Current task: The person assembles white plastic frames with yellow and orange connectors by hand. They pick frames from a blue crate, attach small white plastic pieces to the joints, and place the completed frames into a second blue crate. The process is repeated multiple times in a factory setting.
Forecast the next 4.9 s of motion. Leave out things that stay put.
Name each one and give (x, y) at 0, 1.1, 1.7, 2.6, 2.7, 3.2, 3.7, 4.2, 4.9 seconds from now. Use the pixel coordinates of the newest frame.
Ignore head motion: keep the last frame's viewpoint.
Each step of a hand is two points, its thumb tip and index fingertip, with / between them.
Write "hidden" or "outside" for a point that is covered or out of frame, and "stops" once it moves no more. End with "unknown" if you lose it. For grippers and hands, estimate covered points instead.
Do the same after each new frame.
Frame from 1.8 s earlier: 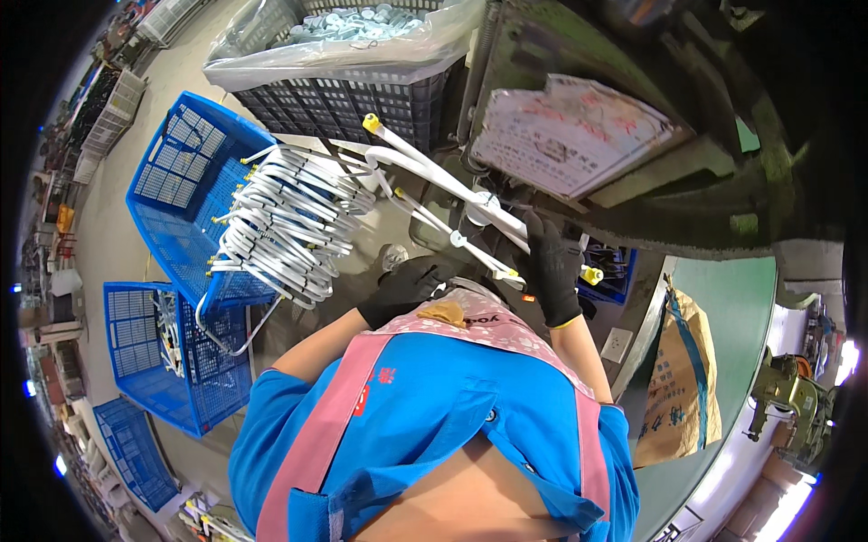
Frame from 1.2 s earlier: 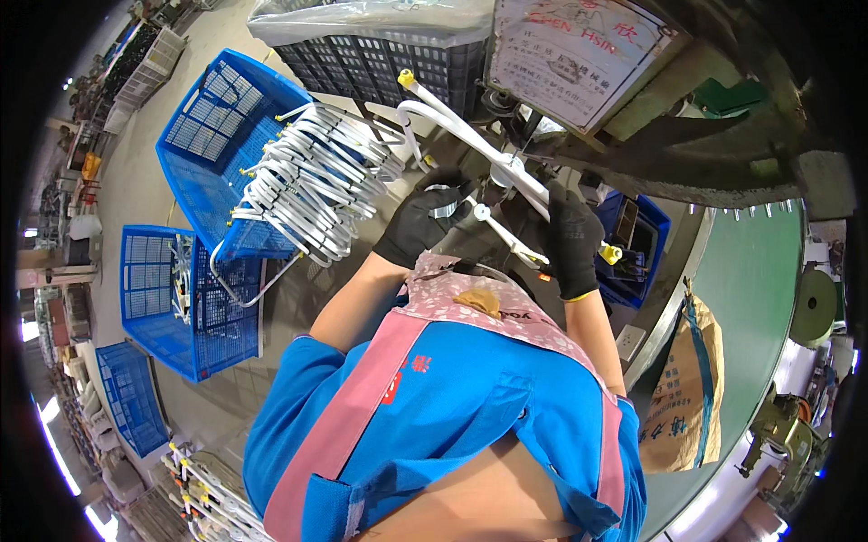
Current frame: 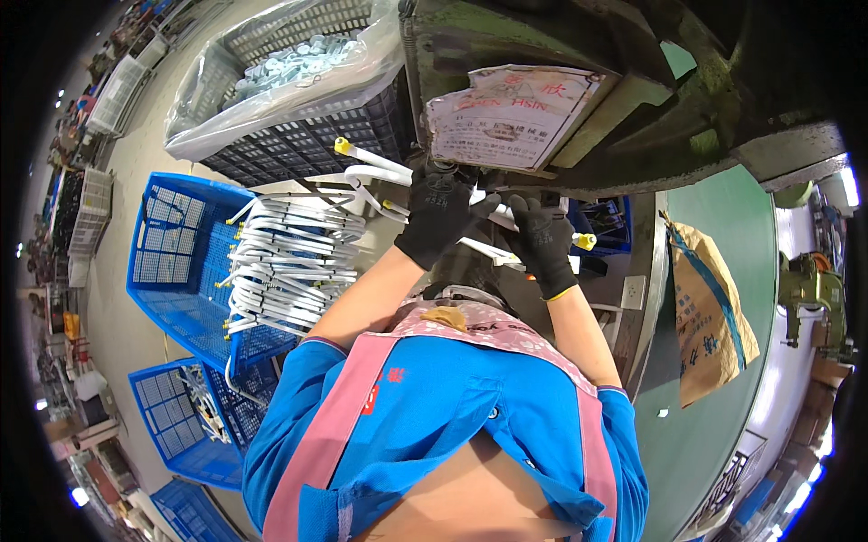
assembled white tube frame with yellow tips: (481, 210) (473, 210) (472, 213) (423, 279) (418, 296) (402, 414) (360, 509) outside outside
small round white plastic joint piece: (477, 198) (485, 200) (485, 201) (449, 279) (442, 295) (420, 396) (353, 510) outside outside
left hand: (497, 202)/(471, 189) (397, 180)/(399, 167) (397, 178)/(401, 170) (364, 265)/(359, 262) (355, 296)/(350, 299) (375, 442)/(369, 443) (397, 516)/(382, 513) outside outside
right hand: (504, 227)/(513, 204) (522, 223)/(528, 207) (523, 221)/(530, 211) (483, 297)/(494, 280) (484, 303)/(493, 288) (445, 385)/(432, 379) (347, 504)/(328, 510) (131, 505)/(145, 513) outside

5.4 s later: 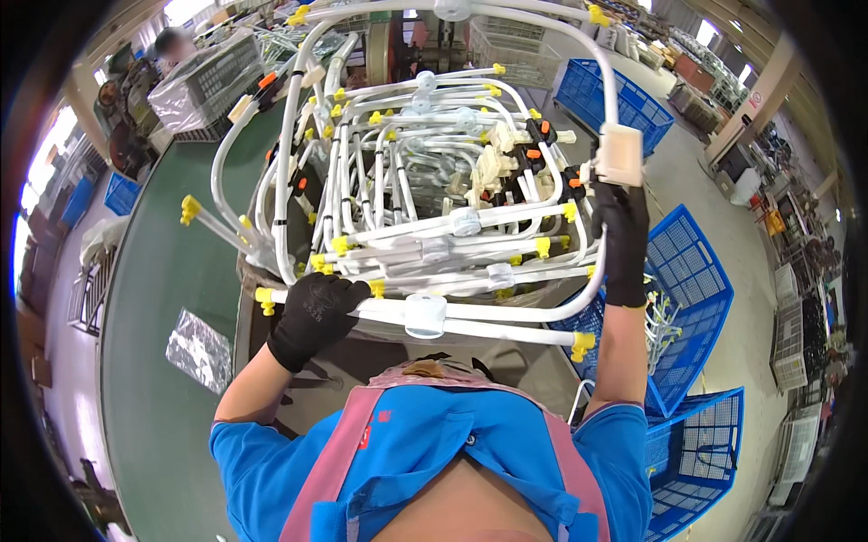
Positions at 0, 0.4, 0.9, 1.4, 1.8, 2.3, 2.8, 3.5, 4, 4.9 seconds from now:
assembled white tube frame with yellow tips: (441, 183) (455, 186) (421, 193) (409, 199) (406, 203) (407, 211) (419, 190) (402, 197) (413, 196) (427, 170)
small round white plastic joint piece: (425, 316) (454, 294) (392, 272) (378, 284) (375, 282) (376, 284) (389, 242) (365, 253) (373, 264) hidden
left hand: (351, 312)/(362, 293) (376, 308)/(386, 283) (360, 289)/(370, 237) (354, 299)/(350, 241) (340, 280)/(354, 245) (355, 297)/(351, 250) (359, 255)/(359, 226) (257, 254)/(218, 254) (275, 245)/(255, 231) (357, 266)/(344, 245)
right hand: (596, 188)/(611, 159) (581, 169)/(581, 157) (512, 178)/(509, 160) (502, 197)/(504, 171) (494, 208)/(497, 179) (506, 220)/(509, 189) (520, 212)/(514, 187) (491, 215)/(489, 199) (502, 224)/(486, 215) (561, 285)/(566, 267)

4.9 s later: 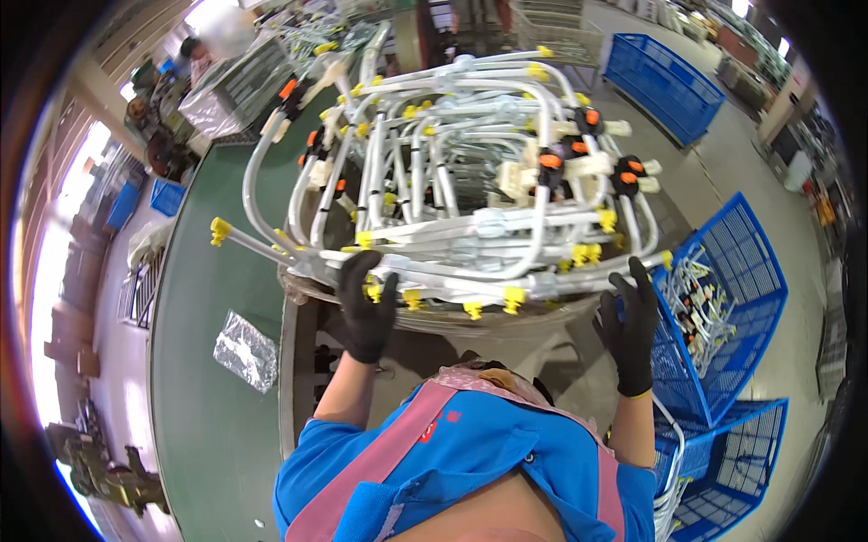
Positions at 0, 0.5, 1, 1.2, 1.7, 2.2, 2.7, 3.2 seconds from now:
white U-shaped tube with black bands: hidden (673, 430) (673, 430) (673, 430) (675, 425) (674, 420) (711, 404) (696, 489)
white U-shaped tube with black and orange connector: hidden hidden hidden hidden (673, 357) (673, 349) (731, 314) (748, 343)
left hand: (392, 277)/(375, 258) (610, 443)/(620, 437) (661, 432)/(660, 428) (675, 417)/(675, 413) (660, 373)/(661, 365) (661, 371)/(659, 365) (737, 335)/(739, 332) (789, 334)/(786, 327)
right hand: (610, 297)/(616, 277) (632, 492)/(641, 488) (620, 515)/(623, 515) (620, 506)/(618, 507) (659, 445)/(657, 447) (661, 448)/(658, 449) (699, 464)/(697, 459) (700, 487)/(711, 471)

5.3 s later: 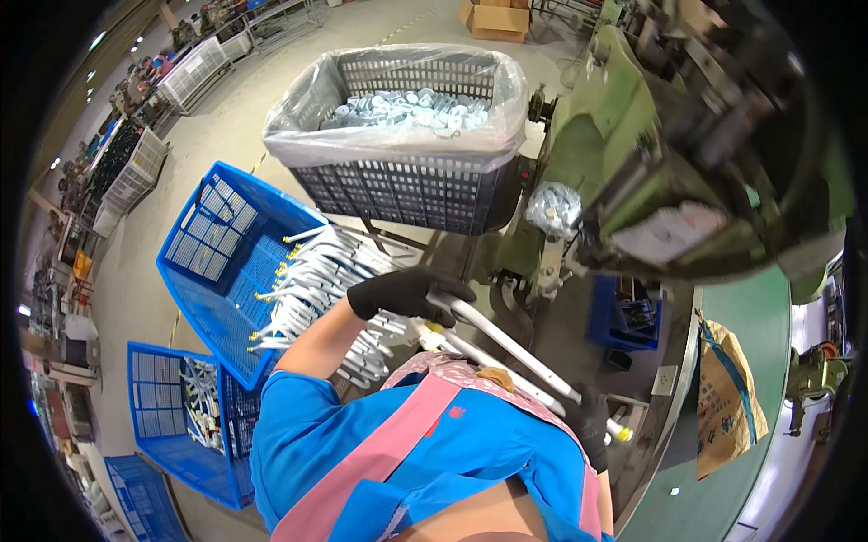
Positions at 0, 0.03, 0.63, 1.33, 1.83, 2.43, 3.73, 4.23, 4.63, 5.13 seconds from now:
white U-shaped tube with black bands: (499, 371) (495, 366) (468, 308) (460, 293) (470, 298) (517, 355) (514, 300) (519, 305) (532, 320) (559, 277)
white U-shaped tube with black and orange connector: (509, 346) (508, 341) (512, 324) (503, 315) (521, 320) (562, 347) (527, 268) (523, 277) (526, 276) (516, 276)
small round white plastic joint piece: hidden hidden hidden hidden (478, 83) (568, 280) stops
left hand: (451, 320)/(469, 299) (451, 297)/(467, 276) (475, 131)/(483, 119) (496, 130)/(484, 137) (479, 93)/(479, 91) (564, 288)/(565, 265) (472, 265)/(471, 253) (469, 270)/(467, 264) (463, 265)/(465, 258) (463, 261)/(464, 258)
right hand: (561, 413)/(563, 403) (556, 406)/(561, 396) (533, 367)/(540, 363) (526, 352)/(534, 354) (535, 357)/(541, 352) (586, 371)/(582, 365) (596, 308)/(590, 291) (588, 313)/(584, 299) (609, 329)/(603, 312) (597, 305)/(595, 288)

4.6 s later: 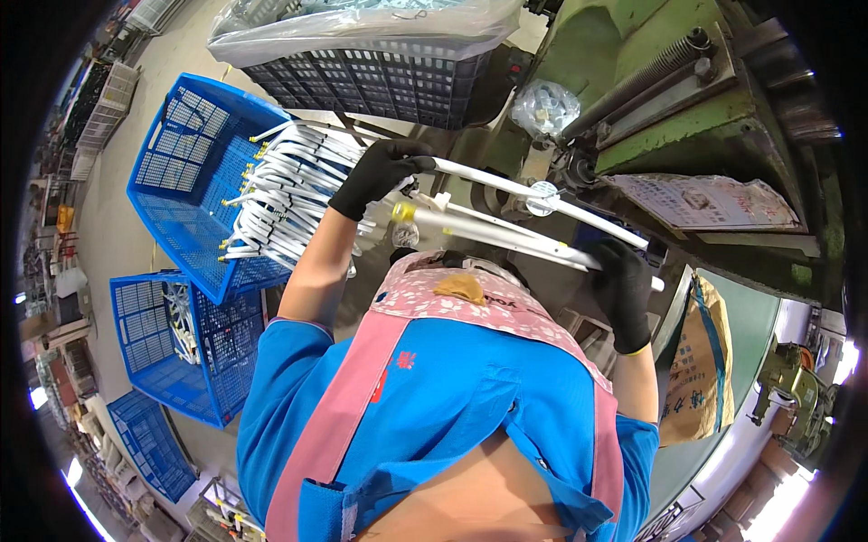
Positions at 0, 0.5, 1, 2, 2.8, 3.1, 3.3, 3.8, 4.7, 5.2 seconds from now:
white U-shaped tube with black bands: (502, 238) (540, 193) (545, 196) (546, 210) (549, 224) (554, 226) (548, 217) (523, 198) (526, 195) (526, 232)
white U-shaped tube with black and orange connector: (502, 184) (491, 183) (493, 184) (503, 180) (518, 185) (537, 198) (533, 197) (541, 209) (546, 207) (535, 240)
left hand: (427, 165)/(431, 157) (427, 161)/(430, 157) (424, 162)/(427, 156) (492, 306)/(510, 278) (551, 213)/(549, 176) (538, 218)/(536, 187) (501, 199)/(509, 163) (465, 172)/(488, 146) (472, 159)/(493, 145) (489, 244)/(527, 209)
right hand: (592, 265)/(588, 244) (582, 236)/(583, 215) (566, 254)/(574, 214) (552, 248)/(591, 210) (549, 245)/(583, 206) (552, 245)/(585, 208) (564, 249)/(584, 216) (576, 234)/(593, 231) (582, 237)/(592, 240) (556, 267)/(575, 249)

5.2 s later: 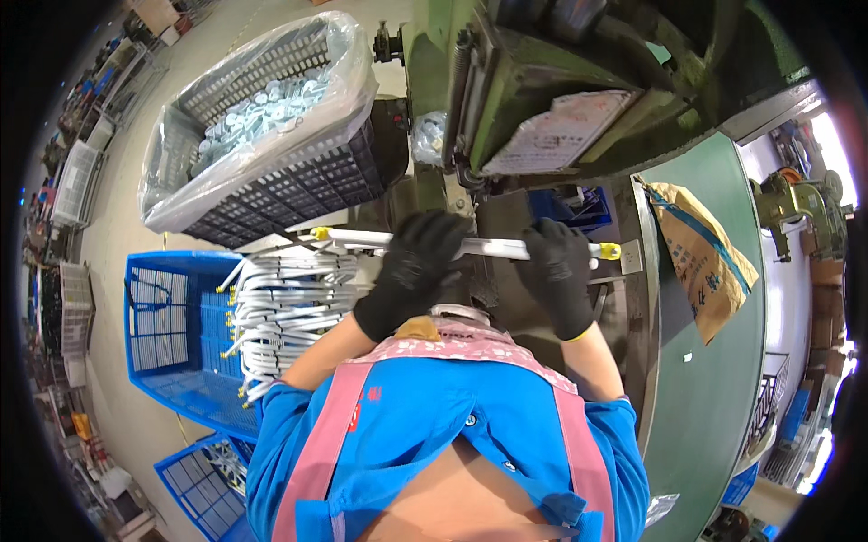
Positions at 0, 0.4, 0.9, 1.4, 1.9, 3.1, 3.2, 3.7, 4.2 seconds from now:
white U-shaped tube with black bands: (475, 247) (496, 268) (485, 276) (447, 271) (439, 262) (421, 242) (428, 247) (469, 264) (470, 254)
white U-shaped tube with black and orange connector: (486, 248) (471, 259) (486, 293) (465, 273) (469, 280) (441, 264) (444, 267) (500, 273) (496, 250)
small round white plastic joint piece: hidden hidden hidden hidden hidden (290, 84) (326, 99) (477, 214) (469, 213)
left hand: (452, 273)/(464, 229) (457, 268)/(459, 254) (360, 271)/(356, 264) (277, 125)/(273, 128) (309, 114)/(298, 120) (296, 81)/(296, 77) (324, 102)/(330, 87) (478, 223)/(470, 197) (412, 246)/(402, 230)
right hand: (516, 259)/(521, 235) (542, 323)/(535, 314) (579, 291)/(563, 284) (515, 290)/(514, 271) (493, 313)/(499, 291) (489, 281)/(489, 254) (493, 281)/(494, 262) (527, 277)/(517, 254) (526, 248)/(508, 223)

